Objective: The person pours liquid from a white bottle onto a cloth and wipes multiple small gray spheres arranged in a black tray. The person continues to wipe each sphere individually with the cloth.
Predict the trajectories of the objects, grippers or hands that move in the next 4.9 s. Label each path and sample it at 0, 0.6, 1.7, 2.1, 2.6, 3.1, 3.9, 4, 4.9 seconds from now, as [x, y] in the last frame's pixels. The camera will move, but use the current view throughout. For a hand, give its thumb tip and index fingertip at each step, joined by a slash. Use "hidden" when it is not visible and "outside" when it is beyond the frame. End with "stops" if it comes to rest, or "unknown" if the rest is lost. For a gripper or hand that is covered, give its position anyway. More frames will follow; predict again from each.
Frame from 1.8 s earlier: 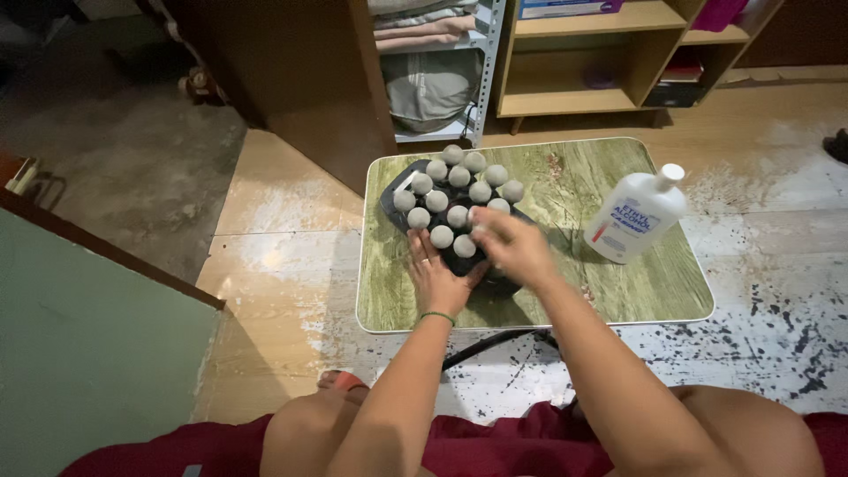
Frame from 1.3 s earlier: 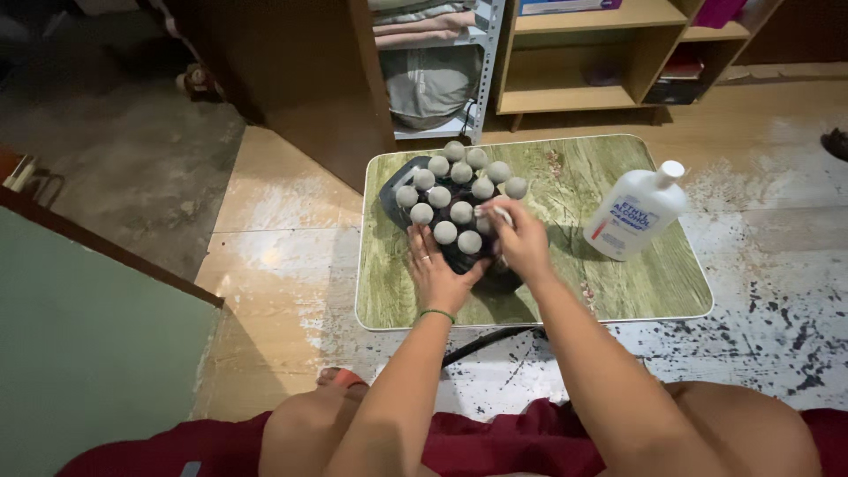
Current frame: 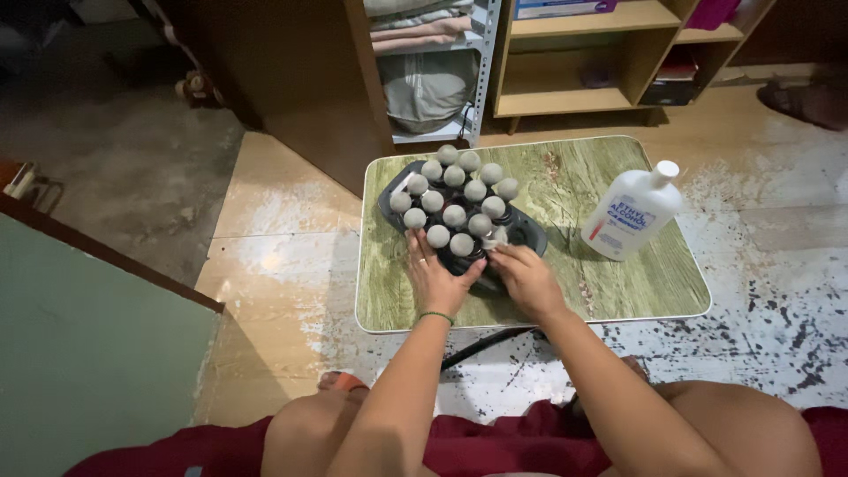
small white cloth: [496, 240] [471, 218] [472, 222] [483, 234] [466, 216] [481, 224] [498, 234] [494, 248] [488, 209]
right hand: [498, 267]/[491, 253] [472, 220]/[471, 211] [481, 222]/[470, 212] [485, 261]/[480, 246] [474, 222]/[469, 207] [487, 248]/[479, 236] [495, 241]/[496, 230] [498, 245]/[500, 236] [496, 220]/[490, 210]

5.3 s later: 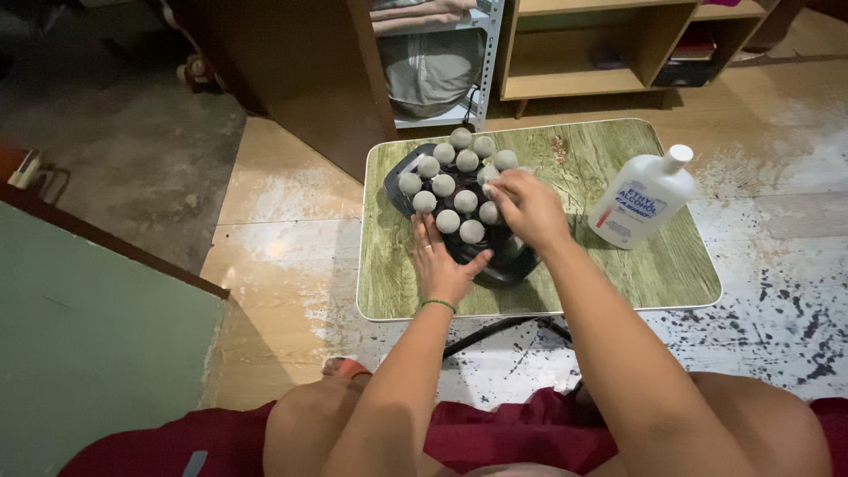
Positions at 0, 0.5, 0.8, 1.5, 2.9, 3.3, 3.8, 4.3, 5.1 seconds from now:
small white cloth: [489, 188] [504, 193] [494, 177] [548, 177] [509, 193] [516, 209] [510, 219] [524, 209] [522, 207]
left hand: [493, 254]/[424, 213] [492, 253]/[422, 211] [491, 254]/[423, 212] [492, 255]/[422, 214] [456, 238]/[429, 212] [445, 234]/[422, 216] stops
right hand: [494, 194]/[494, 184] [513, 212]/[511, 187] [504, 181]/[504, 174] [542, 190]/[543, 177] [518, 200]/[502, 183] [542, 200]/[532, 176] [504, 206]/[503, 185] [528, 224]/[529, 205] [526, 206]/[528, 196]

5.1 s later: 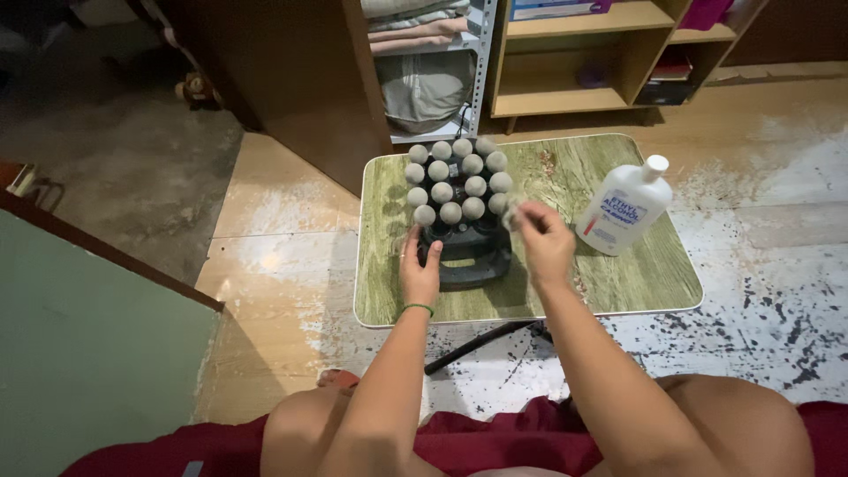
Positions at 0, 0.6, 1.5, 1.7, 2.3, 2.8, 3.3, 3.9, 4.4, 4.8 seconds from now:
small white cloth: [513, 217] [511, 190] [464, 219] [464, 221] [463, 227] [475, 219] [460, 218] [460, 203] [498, 229] [460, 219]
left hand: [439, 243]/[418, 225] [460, 245]/[437, 197] [460, 233]/[450, 173] [460, 242]/[459, 183] [457, 237]/[453, 200] stops
right hand: [517, 217]/[518, 207] [513, 204]/[510, 188] [471, 220]/[467, 215] [466, 213]/[461, 207] [464, 228]/[464, 222] [474, 248]/[473, 241] [463, 226]/[463, 219] [458, 213]/[463, 208] [503, 237]/[507, 224] [468, 236]/[460, 229]

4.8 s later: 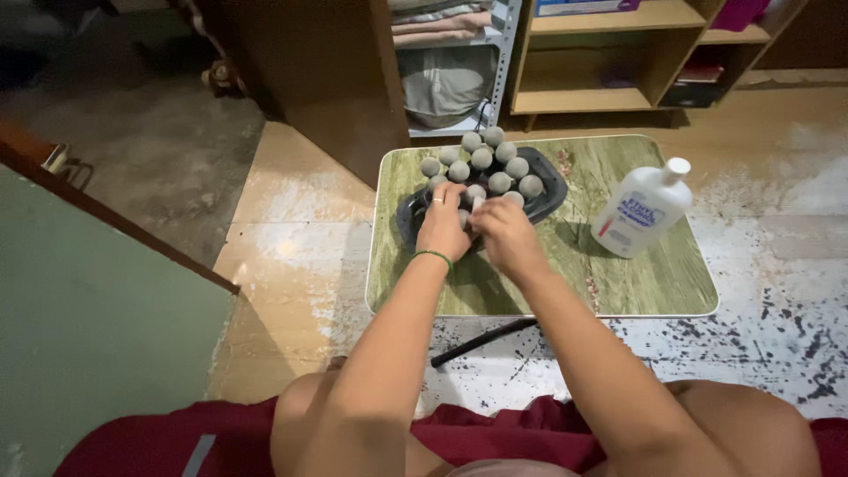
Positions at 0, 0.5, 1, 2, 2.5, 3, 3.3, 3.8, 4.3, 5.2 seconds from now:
small white cloth: [474, 212] [517, 235] [527, 233] [522, 233] [528, 232] [538, 233] [534, 232] [529, 237] [520, 240] [521, 234]
left hand: [470, 231]/[464, 190] [475, 241]/[471, 198] [490, 231]/[475, 217] [329, 197]/[312, 199] [467, 234]/[462, 208] [390, 179]/[395, 186] [358, 212]/[330, 192] [474, 228]/[485, 236] [458, 227]/[459, 228] [425, 184]/[404, 167]
right hand: [482, 230]/[474, 223] [534, 231]/[524, 227] [541, 229]/[532, 226] [534, 227]/[534, 227] [538, 225]/[540, 225] [550, 225]/[551, 226] [548, 224]/[549, 226] [542, 228]/[543, 230] [533, 232]/[535, 236] [541, 227]/[531, 230]

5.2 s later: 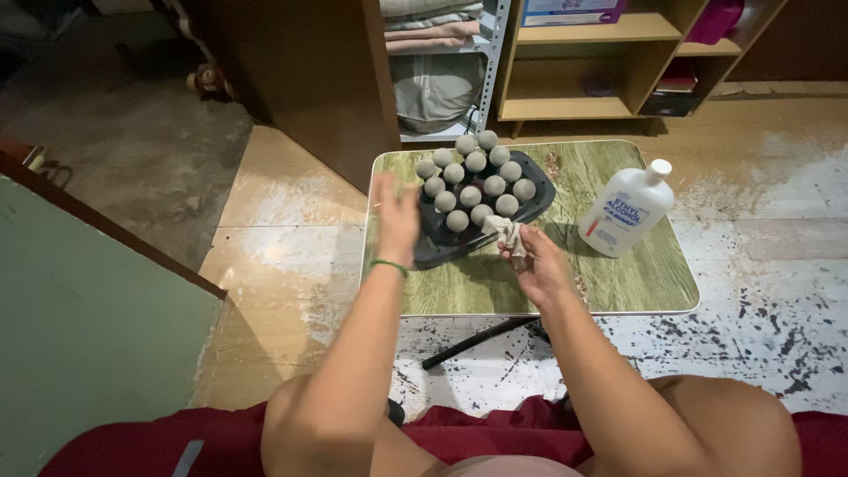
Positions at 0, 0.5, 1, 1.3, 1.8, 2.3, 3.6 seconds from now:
small white cloth: [506, 233] [520, 214] [483, 197] [498, 199] [490, 201] hidden [512, 180]
left hand: [413, 184]/[392, 169] [492, 226]/[479, 182] [480, 224]/[474, 179] [479, 231]/[475, 182] [479, 232]/[477, 183] [471, 232]/[469, 171] [494, 231]/[478, 179]
right hand: [526, 227]/[516, 229] [543, 211]/[541, 197] [489, 201]/[491, 196] [496, 229]/[493, 222] [495, 204]/[495, 193] [483, 198]/[478, 191] [525, 195]/[510, 181]

